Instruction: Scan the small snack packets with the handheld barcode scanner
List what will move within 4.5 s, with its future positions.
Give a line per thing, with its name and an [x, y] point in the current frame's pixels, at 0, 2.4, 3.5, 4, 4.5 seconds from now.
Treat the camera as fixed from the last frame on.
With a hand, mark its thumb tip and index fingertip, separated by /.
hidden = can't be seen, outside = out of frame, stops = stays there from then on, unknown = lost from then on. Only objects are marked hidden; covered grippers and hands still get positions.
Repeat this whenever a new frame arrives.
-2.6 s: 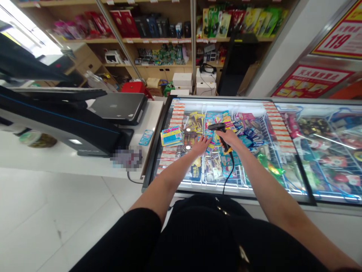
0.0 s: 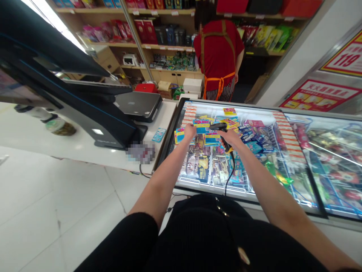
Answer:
black handheld barcode scanner: [222, 131] [239, 137] [232, 141] [224, 141] [225, 142]
yellow, blue and pink snack packet: [202, 125] [214, 138] [210, 140] [191, 151] [187, 152]
left hand: [195, 127]/[195, 126] [206, 137]/[204, 136] [204, 141]/[203, 140] [186, 153]/[187, 152] [185, 155]/[179, 151]
right hand: [217, 133]/[220, 137] [233, 138]/[238, 143] [228, 143]/[232, 147] [218, 143]/[223, 147] [220, 143]/[224, 147]

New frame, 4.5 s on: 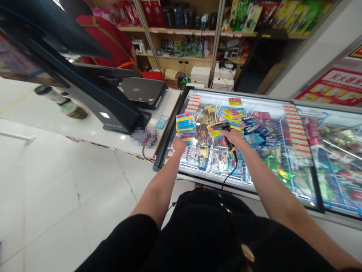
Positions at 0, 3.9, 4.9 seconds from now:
black handheld barcode scanner: [225, 131] [232, 129] [246, 127]
left hand: [185, 143]/[180, 139] [197, 134]/[196, 134] unknown
right hand: [219, 132]/[223, 136] [227, 130]/[230, 134] [240, 128]/[244, 133]

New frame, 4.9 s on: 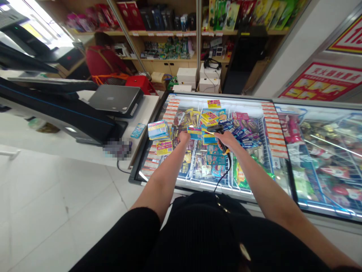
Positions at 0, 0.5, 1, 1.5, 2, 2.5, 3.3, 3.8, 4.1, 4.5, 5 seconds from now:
black handheld barcode scanner: [218, 134] [213, 135] [211, 137] [201, 138] [188, 140] [189, 141] [211, 136] [225, 133] [228, 134] [228, 133] [225, 131]
yellow, blue and pink snack packet: [191, 133] [192, 131] [192, 132] [184, 140] [165, 148] [165, 149] [161, 148] stops
yellow, blue and pink snack packet: [214, 104] [214, 104] [214, 104] [214, 104] [214, 104] [214, 104] [214, 104] [214, 104] [214, 104] [213, 103] [203, 116]
right hand: [213, 135]/[217, 139] [208, 136]/[212, 142] [206, 138]/[210, 142] [197, 139]/[201, 144] [184, 143]/[187, 148] [186, 143]/[189, 148] [207, 137]/[210, 142] [219, 134]/[223, 139] [223, 135]/[226, 138] [224, 135]/[225, 138] [220, 132]/[223, 136]

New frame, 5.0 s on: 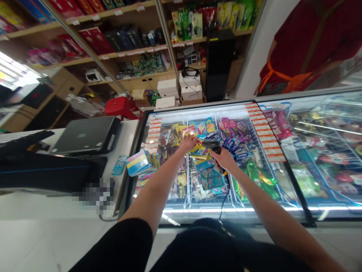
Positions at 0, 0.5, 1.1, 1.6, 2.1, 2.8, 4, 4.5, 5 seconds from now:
black handheld barcode scanner: [214, 150] [210, 155] [208, 160] [197, 164] [193, 171] [182, 175] [187, 171] [201, 164] [208, 161]
yellow, blue and pink snack packet: [189, 133] [186, 155] [187, 154] [180, 157] [175, 159] [169, 171] [154, 177] [151, 178] [151, 178]
left hand: [196, 142]/[198, 139] [193, 162]/[193, 160] [187, 160]/[179, 154] [172, 156]/[170, 153] [168, 159]/[167, 156] [161, 172]/[159, 171] [154, 178]/[142, 177] unknown
right hand: [209, 152]/[213, 156] [205, 156]/[209, 162] [203, 162]/[208, 170] [192, 169]/[199, 174] [186, 175]/[196, 181] [179, 180]/[186, 187] [184, 175]/[190, 181] [197, 168]/[204, 175] [203, 166]/[209, 170]

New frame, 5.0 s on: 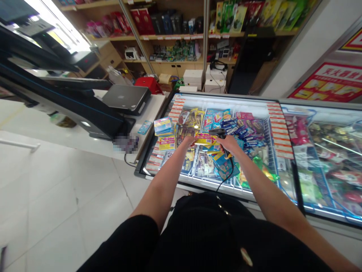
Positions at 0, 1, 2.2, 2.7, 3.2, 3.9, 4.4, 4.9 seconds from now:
black handheld barcode scanner: [220, 136] [217, 134] [204, 139] [191, 138] [193, 138] [221, 136] [229, 136] [225, 135]
yellow, blue and pink snack packet: [204, 139] [198, 128] [187, 137] [170, 143] [169, 143] stops
yellow, blue and pink snack packet: hidden [206, 141] [206, 141] hidden hidden [208, 140] [206, 136] [203, 131]
left hand: [200, 137]/[197, 138] [194, 130]/[193, 130] [183, 138]/[181, 140] [165, 144]/[163, 144] unknown
right hand: [215, 139]/[219, 144] [212, 138]/[217, 144] [200, 143]/[203, 147] [189, 143]/[192, 147] [191, 142]/[193, 147] [216, 139]/[220, 144] [224, 139]/[227, 144] [220, 139]/[224, 143]

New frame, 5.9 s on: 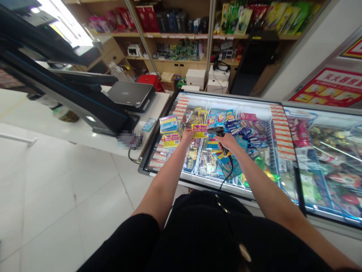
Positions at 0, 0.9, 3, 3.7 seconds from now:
black handheld barcode scanner: [218, 134] [194, 133] [231, 131] [220, 132]
yellow, blue and pink snack packet: [200, 131] hidden [170, 139] [170, 139]
yellow, blue and pink snack packet: [213, 144] hidden [205, 135] [200, 125]
right hand: [214, 138]/[218, 142] [192, 138]/[195, 143] [225, 134]/[229, 138] [215, 135]/[219, 140]

